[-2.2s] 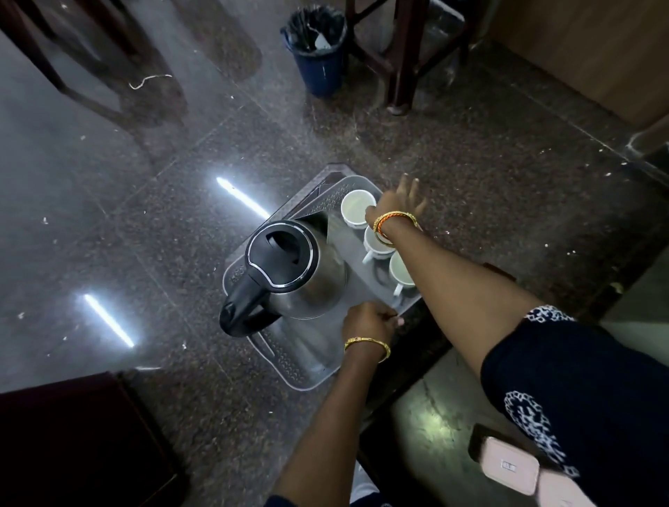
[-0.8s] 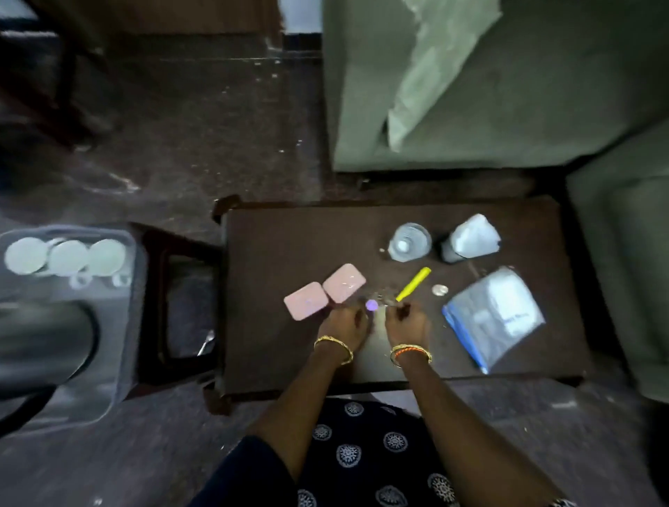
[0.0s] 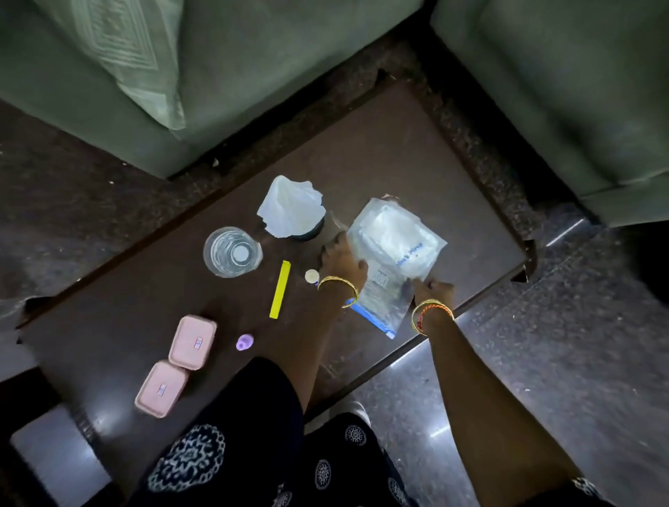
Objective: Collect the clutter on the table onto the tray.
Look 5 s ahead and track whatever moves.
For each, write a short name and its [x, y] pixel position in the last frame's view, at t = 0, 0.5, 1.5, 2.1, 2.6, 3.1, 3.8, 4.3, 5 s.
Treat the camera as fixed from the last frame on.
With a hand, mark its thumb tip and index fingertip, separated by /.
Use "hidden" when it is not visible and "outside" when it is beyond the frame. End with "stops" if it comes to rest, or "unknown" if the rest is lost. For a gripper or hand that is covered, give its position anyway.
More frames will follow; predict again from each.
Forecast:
clear zip bag with blue seal: [389, 261] [373, 275] [196, 426] [69, 498] outside outside outside outside outside
left hand: [362, 261]/[342, 232] [344, 251]/[337, 214] [108, 460]/outside outside outside outside outside outside outside
right hand: [409, 279]/[413, 289] [423, 284]/[418, 272] [240, 413]/[240, 444] outside outside outside outside outside outside

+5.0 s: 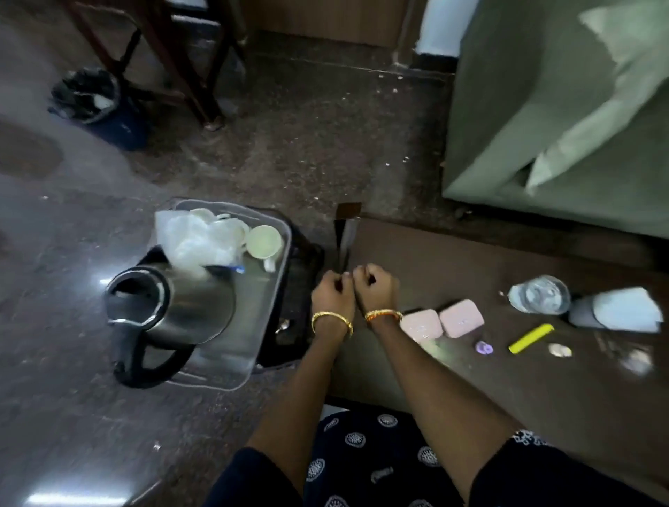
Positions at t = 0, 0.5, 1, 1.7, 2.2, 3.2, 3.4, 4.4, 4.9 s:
small pink box: [421, 326] [421, 326] [421, 326] [421, 326] [418, 325] [344, 312] [293, 307] hidden hidden
small pink box: [461, 318] [461, 318] [461, 318] [461, 318] [448, 321] [365, 315] [311, 306] [259, 287] [253, 281]
small purple bottle: [484, 347] [484, 347] [492, 349] [463, 365] stops
small cream bottle: [560, 350] [560, 350] [561, 349] [507, 373] [506, 374] stops
left hand: [345, 275]/[345, 288] [498, 360]/[491, 352] [490, 350]/[491, 350] [466, 370]/[459, 363] [418, 329]/[401, 306] [343, 331]/[335, 316] [292, 323]/[286, 308] [257, 293]/[251, 279] [255, 287]/[254, 291]
right hand: [358, 271]/[363, 284] [553, 370]/[556, 379] [563, 357]/[556, 348] [510, 373]/[509, 374] [453, 319]/[442, 299] [342, 309]/[373, 311] [310, 288]/[323, 301] [319, 303]/[321, 312] [333, 304]/[333, 312]

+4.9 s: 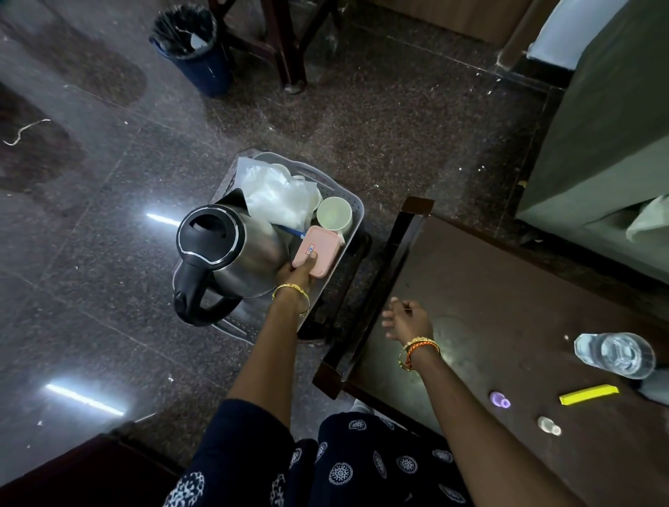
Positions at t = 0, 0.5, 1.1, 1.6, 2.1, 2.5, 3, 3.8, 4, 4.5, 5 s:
small purple bottle: [500, 399] [500, 399] [505, 402] [451, 355] [286, 303] [294, 301] stops
small cream bottle: [549, 425] [549, 425] [544, 432] [491, 371] [311, 296] [304, 289] stops
yellow sealing clip: [587, 394] [587, 394] [587, 394] [587, 394] [587, 394] [587, 394] [587, 394] [587, 394] [588, 394] [583, 403] [454, 337]
left hand: [318, 257]/[312, 262] [440, 342]/[441, 342] [509, 407]/[507, 407] [454, 363]/[450, 356] [289, 306]/[278, 304] [293, 301]/[291, 294] [299, 302]/[297, 294] [514, 398]/[501, 395] [550, 410]/[537, 409] [556, 405]/[549, 406] [400, 346]/[409, 360]
right hand: [394, 298]/[392, 306] [460, 342]/[466, 359] [547, 437]/[537, 430] [496, 378]/[501, 374] [316, 302]/[319, 295] [304, 276]/[305, 248] [306, 275]/[306, 248] [567, 399]/[566, 404] [584, 393]/[581, 408] [582, 400]/[578, 412] [460, 358]/[458, 350]

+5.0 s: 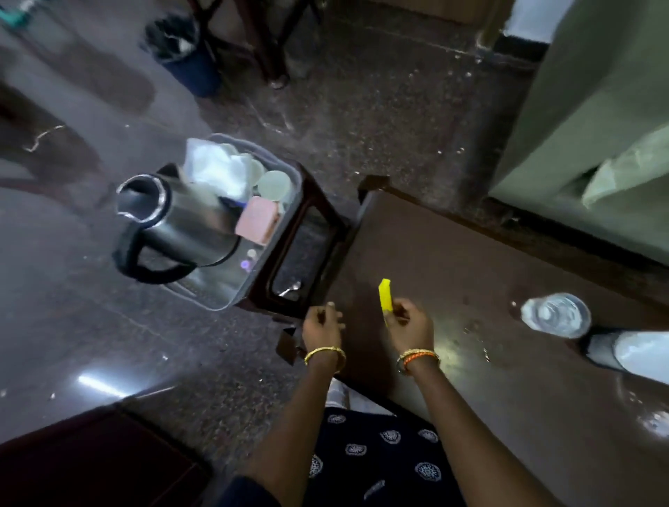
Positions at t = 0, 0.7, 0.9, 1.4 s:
yellow sealing clip: [386, 297] [226, 271] [227, 277] [234, 278]
left hand: [331, 304]/[335, 314] [217, 308]/[217, 311] [213, 307]/[210, 308] [214, 304]/[210, 312]
right hand: [386, 314]/[387, 308] [227, 265]/[232, 264] [233, 282]/[242, 282] [235, 270]/[239, 265]

